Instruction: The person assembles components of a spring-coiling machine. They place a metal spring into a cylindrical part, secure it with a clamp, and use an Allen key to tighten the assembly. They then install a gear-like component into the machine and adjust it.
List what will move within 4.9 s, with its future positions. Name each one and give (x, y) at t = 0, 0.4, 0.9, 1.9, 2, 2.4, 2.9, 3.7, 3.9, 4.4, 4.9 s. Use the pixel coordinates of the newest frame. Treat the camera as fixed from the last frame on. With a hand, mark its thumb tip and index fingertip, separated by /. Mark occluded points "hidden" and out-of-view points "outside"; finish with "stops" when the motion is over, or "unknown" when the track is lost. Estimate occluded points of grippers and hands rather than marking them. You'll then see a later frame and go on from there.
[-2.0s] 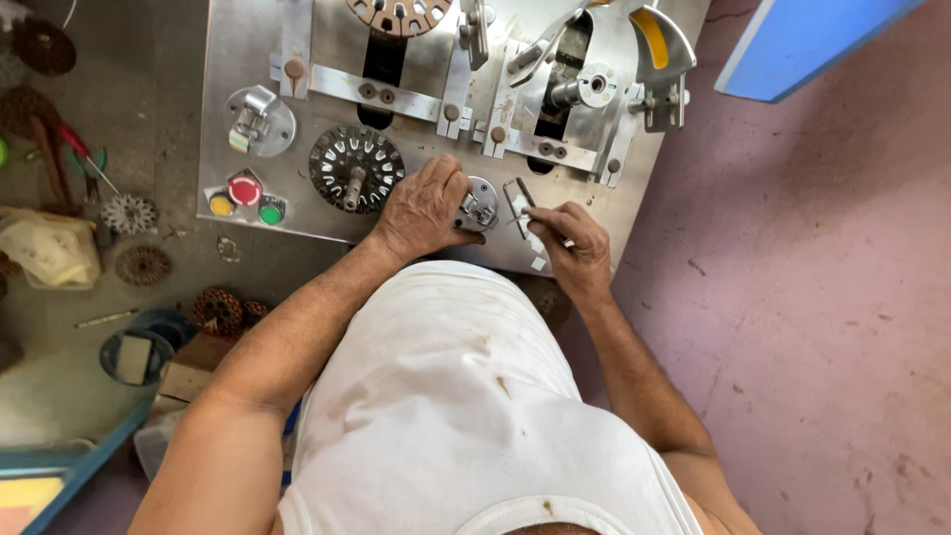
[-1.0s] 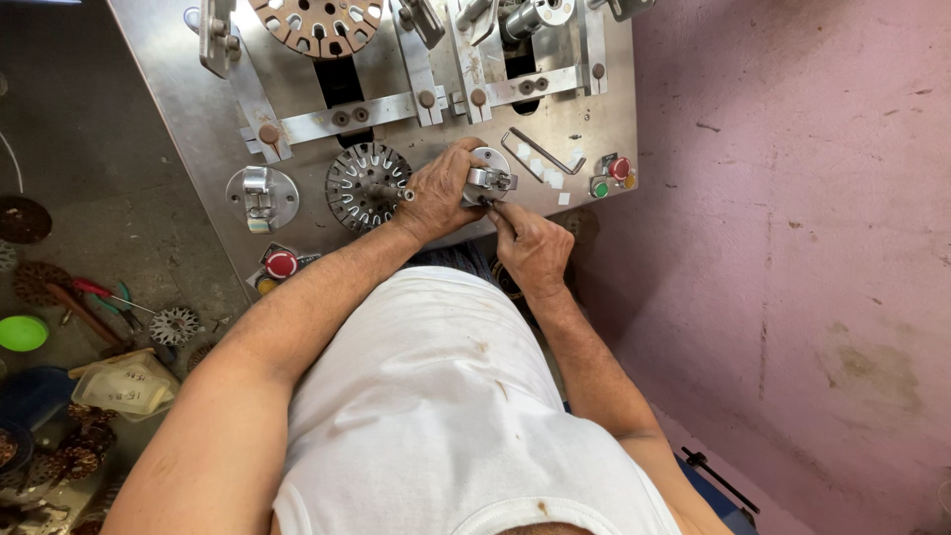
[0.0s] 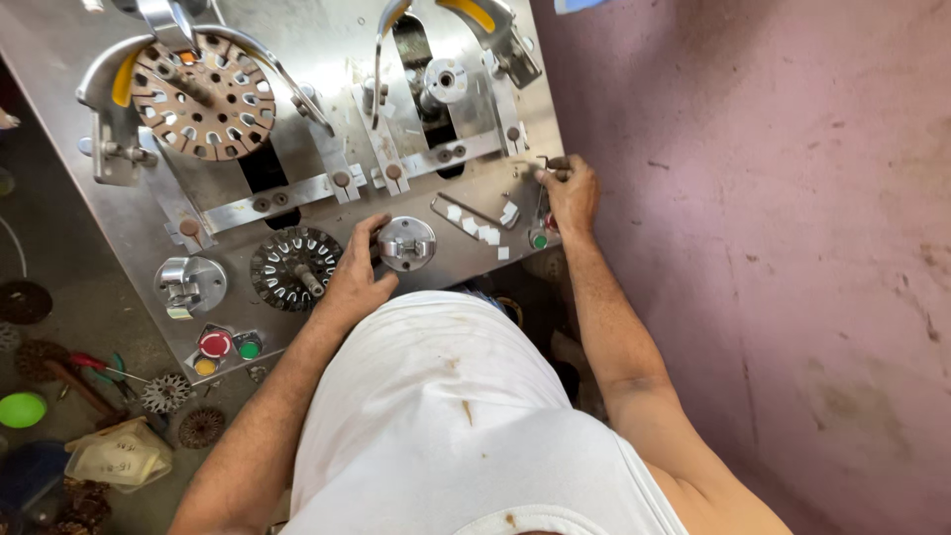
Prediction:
round steel fixture with clamp: (406, 244) (400, 237) (407, 232) outside outside outside outside outside (437, 4) outside hidden
thin Allen key: (541, 190) (530, 183) (539, 152) stops
left hand: (392, 275)/(385, 215) (378, 254)/(374, 228) (386, 249)/(389, 224) outside outside outside outside outside outside outside (433, 78)/(426, 50)
right hand: (539, 174)/(551, 166) (530, 160)/(541, 163) (423, 254)/(409, 216) (444, 1)/outside (446, 0)/(455, 11) (451, 9)/(441, 36) (439, 33)/(434, 52) (438, 15)/(433, 40) (437, 14)/(432, 41) (436, 28)/(442, 35) (529, 167)/(528, 153)

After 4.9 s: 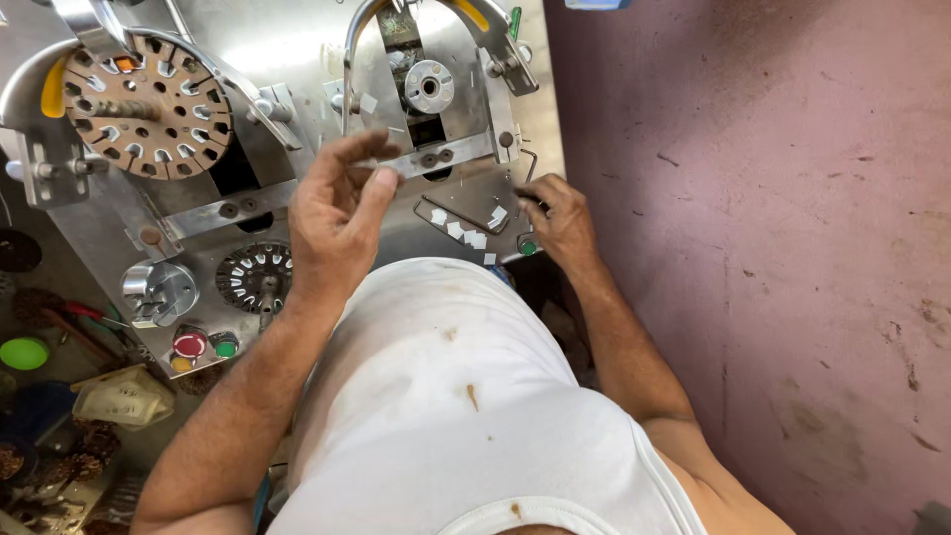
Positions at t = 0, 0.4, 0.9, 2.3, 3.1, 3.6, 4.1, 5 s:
left hand: (387, 170)/(381, 132) (382, 253)/(384, 235) (383, 270)/(381, 257) (396, 264)/(393, 254) (386, 274)/(382, 263) (377, 265)/(372, 254) (376, 252)/(369, 239) (372, 216)/(369, 209)
right hand: (517, 203)/(516, 187) (498, 218)/(507, 211) (508, 221)/(505, 209) (525, 220)/(537, 195) (498, 201)/(498, 189) (508, 201)/(504, 187) (503, 208)/(509, 199) (489, 201)/(496, 191)

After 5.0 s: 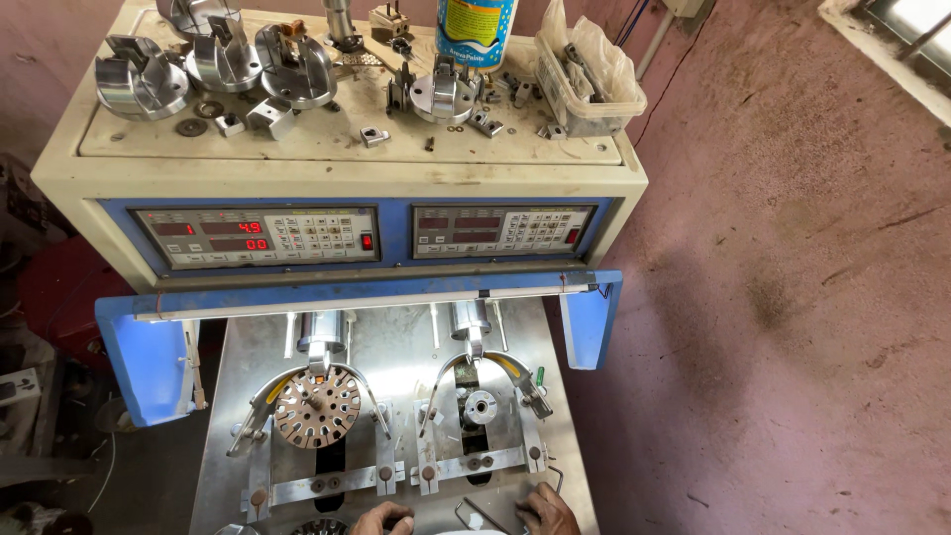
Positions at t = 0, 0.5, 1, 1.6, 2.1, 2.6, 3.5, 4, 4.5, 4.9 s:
empty translucent plastic bag: (606, 62) (606, 62) (606, 62) (606, 62) (607, 69) (621, 81) (614, 127) (441, 441) outside outside
left hand: (414, 512)/(411, 507) (413, 514)/(410, 512) (415, 508)/(413, 507) (419, 498)/(419, 499) (418, 485)/(417, 484) (423, 463)/(426, 458) (419, 408)/(458, 393) (401, 412)/(447, 403) (416, 503)/(460, 496) outside/(409, 524)
right hand: (516, 510)/(521, 500) (511, 520)/(509, 500) (531, 501)/(526, 495) (627, 126)/(639, 118) (582, 74)/(609, 58) (621, 60)/(635, 54) (643, 106)/(633, 107) (462, 426)/(452, 416) (498, 534)/(485, 534) (529, 508)/(520, 481)

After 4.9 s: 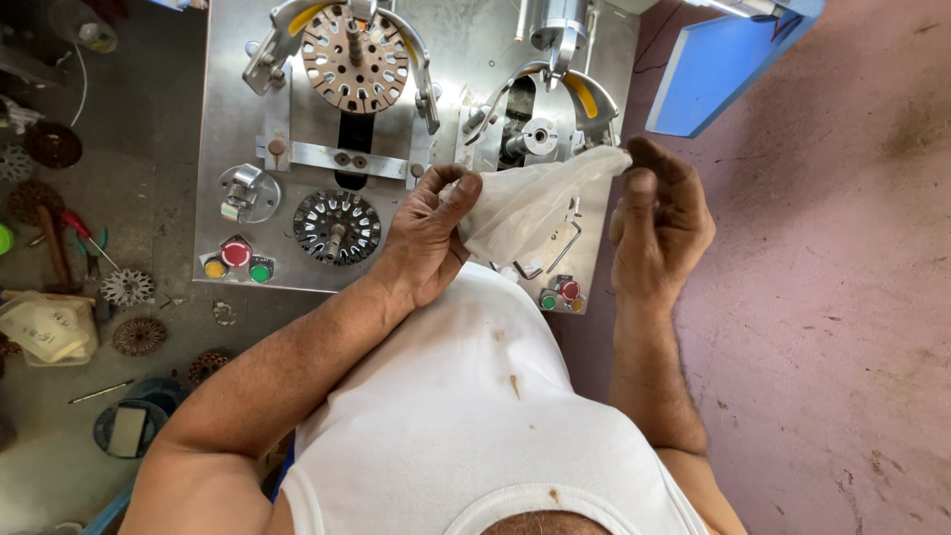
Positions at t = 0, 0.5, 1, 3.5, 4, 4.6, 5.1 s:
empty translucent plastic bag: (529, 205) (538, 196) (530, 240) outside outside outside hidden
plastic bag of black screws: hidden hidden hidden outside outside outside (470, 184)
left hand: (467, 184)/(471, 174) (426, 163)/(493, 159) (431, 152)/(502, 161) unknown
right hand: (641, 179)/(635, 155) (586, 193)/(577, 201) (606, 242)/(574, 225) outside outside outside (523, 176)/(521, 139)

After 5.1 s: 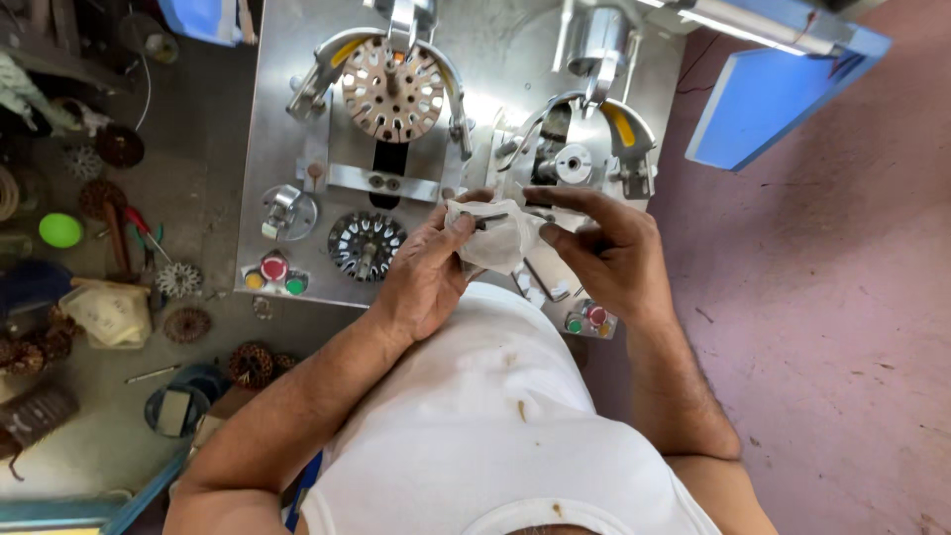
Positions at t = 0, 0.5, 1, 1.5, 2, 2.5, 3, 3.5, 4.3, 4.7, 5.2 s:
plastic bag of black screws: (495, 233) (461, 292) (461, 329) (474, 329) (471, 338) (477, 339) (480, 338) (482, 331) (494, 319) (510, 303) (510, 287)
small black screw: hidden hidden hidden hidden hidden hidden (510, 335) (548, 303) (584, 307) (586, 303) hidden
left hand: (463, 214)/(491, 191) (425, 317)/(453, 249) (434, 304)/(463, 262) (450, 350)/(469, 261) (440, 357)/(472, 267) (441, 358)/(471, 266) (439, 356)/(475, 273) (451, 349)/(490, 276) (443, 307)/(503, 254) (431, 263)/(514, 234) (447, 245)/(521, 226)
right hand: (548, 231)/(547, 194) (494, 296)/(501, 295) (472, 355)/(469, 313) (486, 355)/(486, 334) (481, 361)/(478, 321) (488, 346)/(485, 326) (522, 345)/(514, 332) (566, 305)/(541, 291) (592, 315)/(607, 307) (583, 318)/(596, 301) (505, 285)/(503, 268)

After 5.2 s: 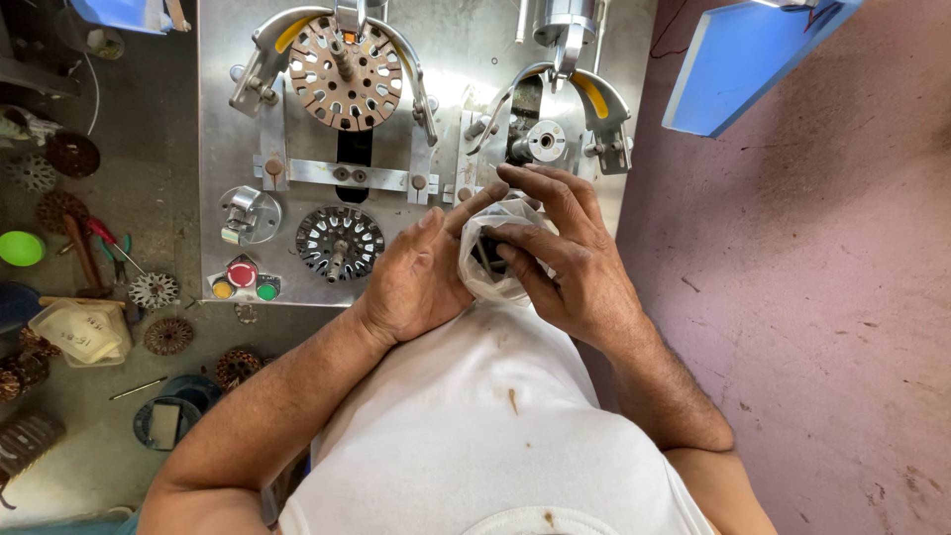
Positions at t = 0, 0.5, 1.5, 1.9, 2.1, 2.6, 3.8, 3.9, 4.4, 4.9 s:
plastic bag of black screws: (498, 253) (495, 255) (510, 251) (508, 247) (504, 238) (556, 142) hidden hidden hidden hidden
left hand: (430, 209)/(505, 190) (438, 210)/(507, 191) (437, 207)/(515, 191) (435, 202)/(506, 189) (437, 196)/(504, 177) (548, 136)/(561, 79) (464, 140)/(477, 124) (466, 155)/(482, 145) (445, 235)/(458, 232) (476, 183)/(487, 174)
right hand: (493, 250)/(490, 231) (489, 252)/(493, 234) (591, 211)/(590, 192) (591, 211)/(586, 194) (595, 207)/(588, 192) (543, 194)/(573, 128) unknown

